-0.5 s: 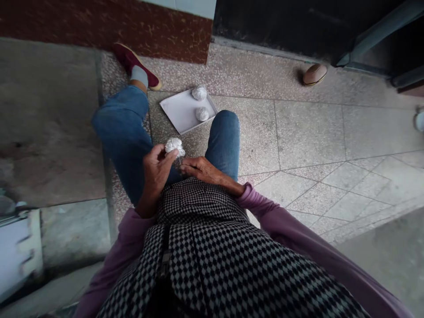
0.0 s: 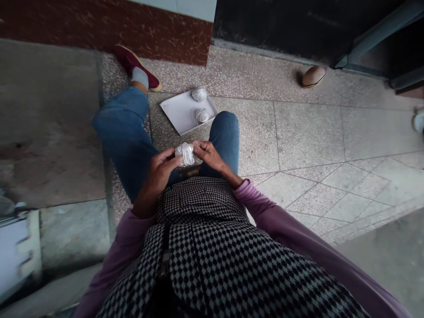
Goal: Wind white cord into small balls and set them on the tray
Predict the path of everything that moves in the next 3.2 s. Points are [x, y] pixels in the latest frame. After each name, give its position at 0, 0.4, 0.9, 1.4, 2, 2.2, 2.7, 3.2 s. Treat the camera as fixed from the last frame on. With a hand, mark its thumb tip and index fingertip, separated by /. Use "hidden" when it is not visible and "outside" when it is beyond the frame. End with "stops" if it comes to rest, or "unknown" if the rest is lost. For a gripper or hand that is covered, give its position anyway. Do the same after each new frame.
white cord ball: [185, 154] [178, 150] [175, 146] [191, 149] [180, 132] [192, 146] [164, 131] [173, 146]
white cord ball: [202, 116] [202, 116] [202, 116] [202, 116] [202, 116] [197, 107] [184, 108] [192, 119]
left hand: [185, 155]/[182, 158] [182, 153]/[175, 152] [177, 147]/[172, 144] [191, 154]/[188, 150] [183, 136]/[173, 133] [190, 149]/[185, 144] [171, 135]/[162, 135] [174, 145]/[166, 140]
right hand: [182, 142]/[192, 155] [173, 164]/[188, 173] [169, 155]/[184, 166] [182, 123]/[197, 144] [174, 155]/[188, 165] [184, 125]/[197, 141] [165, 161]/[183, 171] [187, 127]/[199, 142]

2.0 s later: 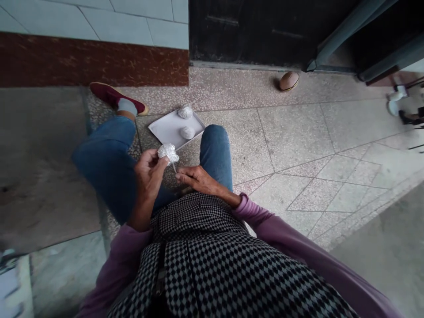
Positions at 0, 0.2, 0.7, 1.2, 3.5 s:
white cord ball: [168, 154] [183, 165] [154, 155] [162, 169] outside
white cord ball: [187, 133] [181, 130] [169, 133] [177, 141] [178, 134]
left hand: [171, 156]/[162, 155] [180, 168]/[175, 163] [160, 158]/[152, 158] [162, 169]/[155, 164] [112, 169]/[117, 143]
right hand: [164, 177]/[180, 184] [170, 148]/[186, 160] [156, 185]/[176, 190] [174, 149]/[189, 159] [255, 90]/[260, 102]

